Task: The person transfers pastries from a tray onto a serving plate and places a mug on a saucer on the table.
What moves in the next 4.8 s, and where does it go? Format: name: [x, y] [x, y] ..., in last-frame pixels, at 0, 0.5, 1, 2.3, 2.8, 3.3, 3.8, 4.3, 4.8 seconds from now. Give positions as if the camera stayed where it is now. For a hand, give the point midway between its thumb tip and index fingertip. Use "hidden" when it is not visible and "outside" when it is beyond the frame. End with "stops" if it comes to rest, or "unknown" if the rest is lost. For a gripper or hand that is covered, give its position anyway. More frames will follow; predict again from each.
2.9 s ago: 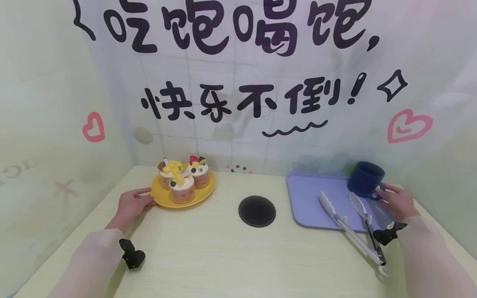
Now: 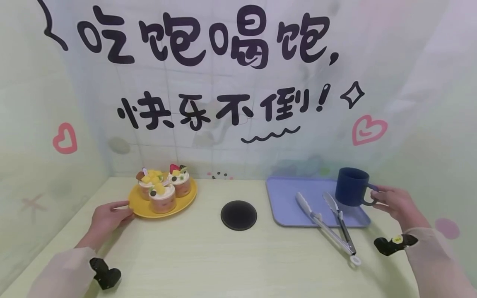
dark blue mug: [351, 187] [349, 187] [343, 183] [324, 181] [315, 182] [302, 184] [286, 187] [274, 194] [261, 199]
left hand: [124, 208] [130, 208] [157, 203] [215, 213] stops
right hand: [363, 191] [361, 189] [356, 187] [340, 185] [330, 184] [315, 185] [298, 187] [287, 194] [275, 197]

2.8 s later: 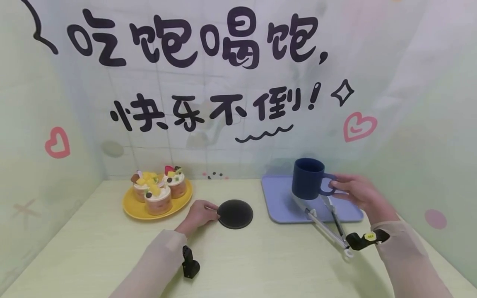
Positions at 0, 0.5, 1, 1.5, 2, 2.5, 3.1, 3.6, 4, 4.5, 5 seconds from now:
dark blue mug: [308, 179] [295, 181] [280, 185] [269, 192] [256, 197] [246, 198] [237, 198] [233, 199] stops
right hand: [322, 180] [308, 182] [292, 185] [281, 191] [270, 194] [259, 195] [250, 196] [245, 197] [246, 199] stops

